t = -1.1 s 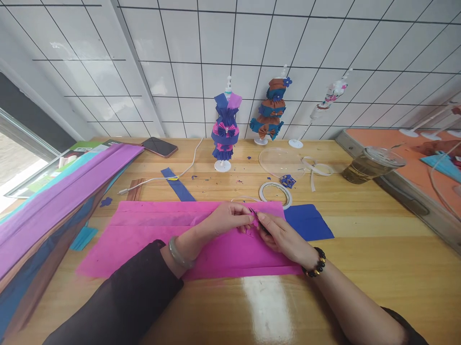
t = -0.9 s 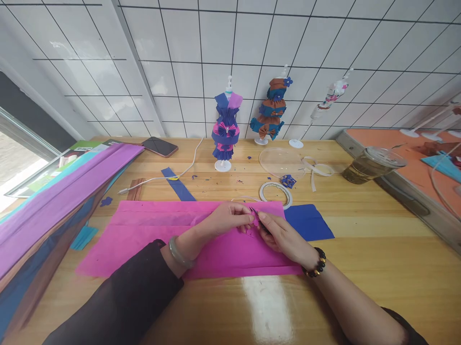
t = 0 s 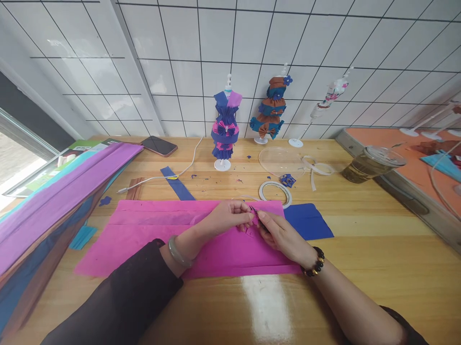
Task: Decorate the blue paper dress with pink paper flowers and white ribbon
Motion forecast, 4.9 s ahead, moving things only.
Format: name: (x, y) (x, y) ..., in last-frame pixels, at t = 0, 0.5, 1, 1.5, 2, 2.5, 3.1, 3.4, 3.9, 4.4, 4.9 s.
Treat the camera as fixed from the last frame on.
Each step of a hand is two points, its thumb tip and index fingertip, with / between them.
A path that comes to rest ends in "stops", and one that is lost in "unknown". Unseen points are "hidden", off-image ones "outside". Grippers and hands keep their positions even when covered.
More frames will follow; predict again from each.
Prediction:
yellow and black thread snips: (262, 223) (262, 223) (262, 223) (262, 224) (262, 224) (263, 224) (263, 224) (263, 224) (263, 223) (262, 221) (270, 216)

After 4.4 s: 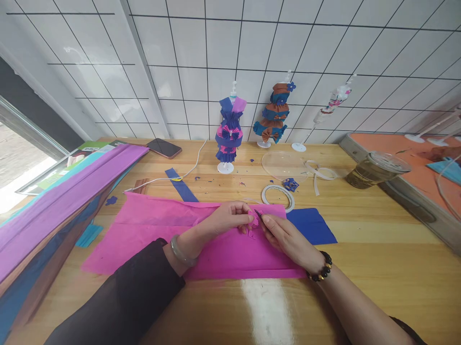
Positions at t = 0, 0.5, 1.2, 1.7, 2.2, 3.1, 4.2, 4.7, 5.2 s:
yellow and black thread snips: (265, 224) (272, 220) (273, 219) (274, 219) (275, 219) (273, 220) (273, 217) (272, 217) hidden
right hand: (264, 217)/(269, 234) (259, 218)/(261, 225) (259, 215)/(264, 223) (258, 216)/(261, 222) (260, 214)/(263, 222) (257, 218)/(260, 225) (257, 212)/(258, 218) (259, 210)/(261, 220) unknown

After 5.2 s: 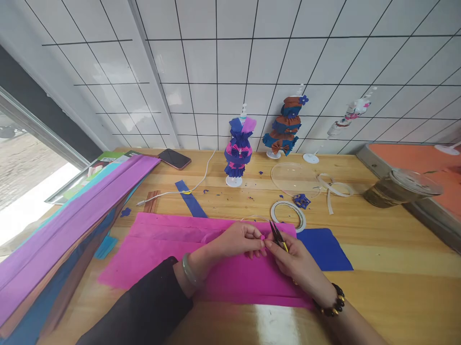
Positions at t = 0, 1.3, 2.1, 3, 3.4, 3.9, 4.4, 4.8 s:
small pink paper flower: (264, 242) (263, 238) (262, 229) (263, 232) stops
left hand: (268, 245)/(265, 251) (265, 236)/(263, 246) (264, 230)/(259, 235) (267, 238)/(263, 238) stops

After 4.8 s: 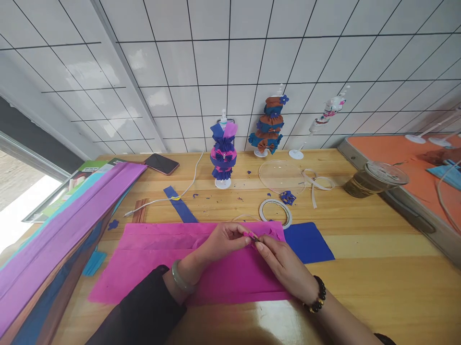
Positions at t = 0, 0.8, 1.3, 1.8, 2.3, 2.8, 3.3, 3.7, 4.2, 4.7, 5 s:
small pink paper flower: (250, 236) (250, 236) (250, 236) (249, 237) (249, 237) (248, 234) (244, 230) (243, 228) (240, 226) (231, 215) (230, 216)
yellow and black thread snips: (260, 241) (260, 242) (260, 242) (259, 242) (260, 243) (272, 227) (320, 216) (327, 232) stops
bunch of pink paper scraps: (269, 232) (269, 232) (269, 232) (269, 232) (269, 232) (269, 232) (269, 232) (269, 232) (269, 232) (252, 244) (267, 237)
left hand: (253, 241)/(252, 241) (253, 241)/(252, 241) (254, 241)/(252, 241) (254, 242)/(251, 243) (253, 242)/(251, 243) (251, 236)/(248, 237) (247, 228)/(240, 229) (247, 231)/(246, 231) (242, 226)/(241, 227) (234, 217)/(234, 219) (234, 216)/(233, 220)
right hand: (258, 244)/(262, 258) (257, 244)/(258, 257) (257, 245)/(258, 256) (256, 246)/(257, 256) (256, 246)/(257, 256) (275, 230)/(269, 238) (319, 219)/(326, 219) (245, 232)/(242, 218) (263, 212)/(261, 206) (250, 249)/(250, 235) (272, 235)/(265, 236)

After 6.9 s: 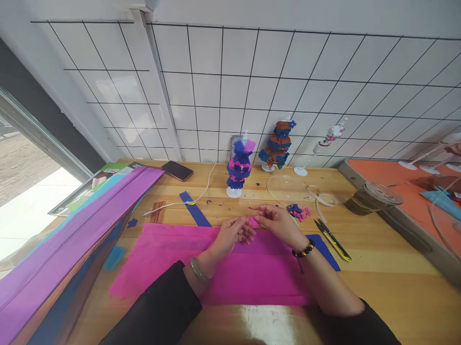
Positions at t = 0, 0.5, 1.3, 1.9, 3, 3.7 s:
right hand: (255, 217)/(252, 211) (256, 215)/(253, 212) (254, 217)/(252, 213) (255, 216)/(252, 211) (254, 216)/(250, 211) (268, 213)/(265, 206)

